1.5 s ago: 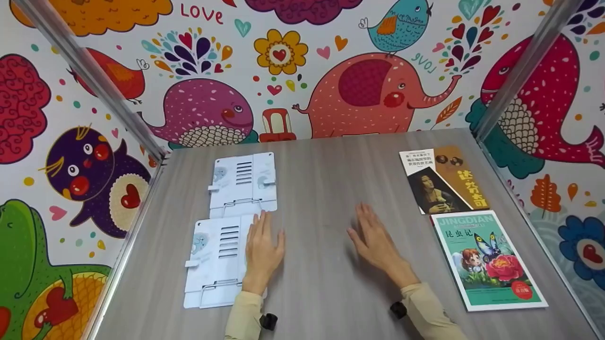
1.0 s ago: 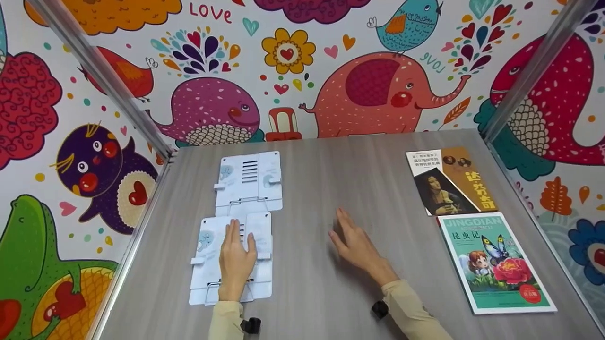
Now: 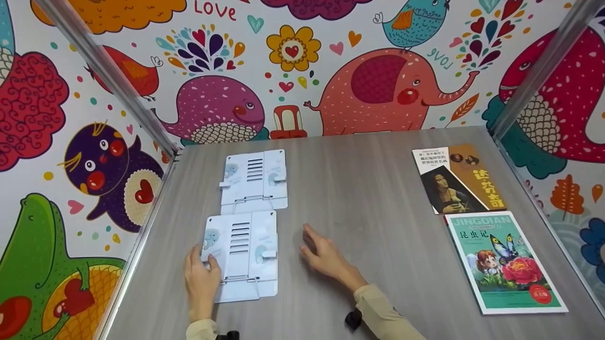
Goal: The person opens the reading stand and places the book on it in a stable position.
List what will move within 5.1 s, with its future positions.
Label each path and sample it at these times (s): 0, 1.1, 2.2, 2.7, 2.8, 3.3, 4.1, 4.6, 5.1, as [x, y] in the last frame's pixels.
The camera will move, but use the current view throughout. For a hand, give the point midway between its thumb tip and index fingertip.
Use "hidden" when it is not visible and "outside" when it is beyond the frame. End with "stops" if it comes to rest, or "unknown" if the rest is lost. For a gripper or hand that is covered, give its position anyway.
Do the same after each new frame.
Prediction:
white folding reading stand: [240, 255] [240, 254] [261, 252] [278, 251] [281, 249] [295, 246] [318, 240] [333, 233] [342, 229]
left hand: [204, 255] [200, 261] [222, 262] [239, 259] [242, 258] [254, 254] [281, 246] [295, 240] [306, 236]
right hand: [303, 240] [276, 256] [297, 251] [315, 250] [319, 249] [332, 247] [356, 241] [369, 235] [378, 231]

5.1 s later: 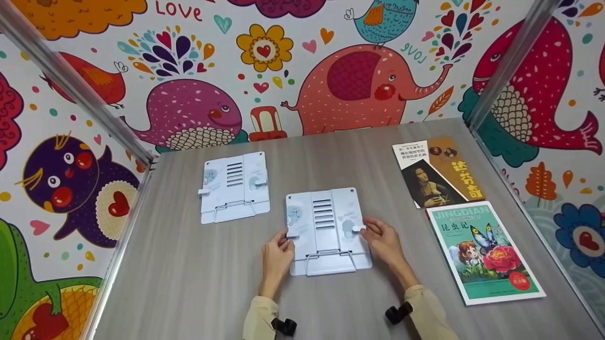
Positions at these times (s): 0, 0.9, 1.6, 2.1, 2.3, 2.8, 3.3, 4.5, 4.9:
left hand: [290, 240] [291, 228] [292, 221] stops
right hand: [362, 229] [369, 229] [358, 252] [356, 257] stops

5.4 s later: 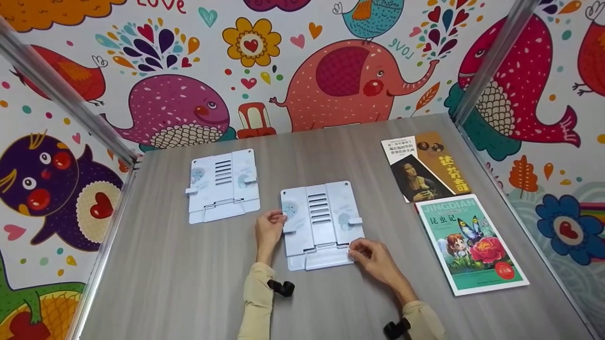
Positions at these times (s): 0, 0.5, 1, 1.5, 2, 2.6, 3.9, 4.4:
white folding reading stand: [320, 225] [320, 224] [320, 224] [321, 224] [321, 224] [321, 223] [322, 211] [322, 213]
right hand: [349, 258] [349, 257] [357, 245] [363, 219] [359, 213] [358, 211] [363, 202] [365, 207]

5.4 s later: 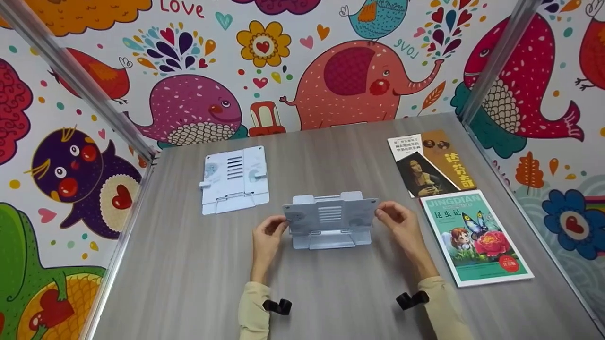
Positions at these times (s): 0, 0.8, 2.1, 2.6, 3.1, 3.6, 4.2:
left hand: [287, 225] [289, 236] [284, 199] [289, 186] [306, 183] [322, 196] [334, 224]
right hand: [377, 215] [377, 202] [380, 210] [375, 221] [365, 231] [351, 238] [351, 238]

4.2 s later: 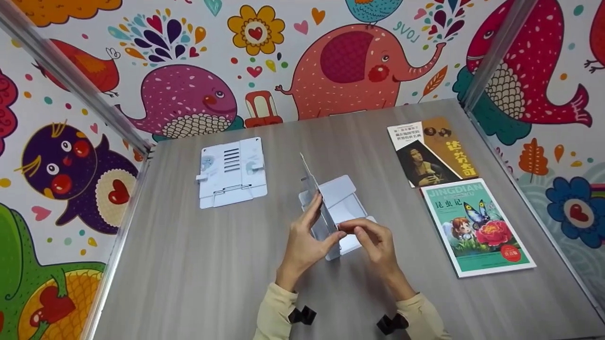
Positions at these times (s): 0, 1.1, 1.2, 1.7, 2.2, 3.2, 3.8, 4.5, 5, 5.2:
white folding reading stand: [320, 208] [318, 203] [318, 203] [319, 202] [333, 198] [338, 198] stops
left hand: [332, 218] [322, 219] [322, 219] [326, 225] [341, 225] [341, 225] [343, 227] [322, 194] [321, 173] [324, 171]
right hand: [349, 232] [346, 229] [346, 228] [347, 223] [355, 218] [348, 217] [351, 220] [360, 218] [345, 238] [340, 239]

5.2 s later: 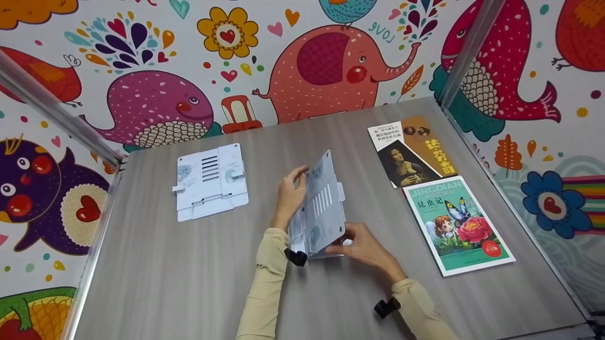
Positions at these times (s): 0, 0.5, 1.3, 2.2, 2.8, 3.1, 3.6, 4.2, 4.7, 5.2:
white folding reading stand: [321, 203] [322, 203] [322, 204] [320, 204] [316, 203] [317, 201] [314, 199] stops
left hand: [306, 176] [311, 175] [311, 178] [293, 182] [280, 190] [276, 195] [270, 205] [271, 211] stops
right hand: [326, 246] [323, 249] [324, 248] [344, 237] [353, 229] [357, 220] [356, 204] [353, 194] stops

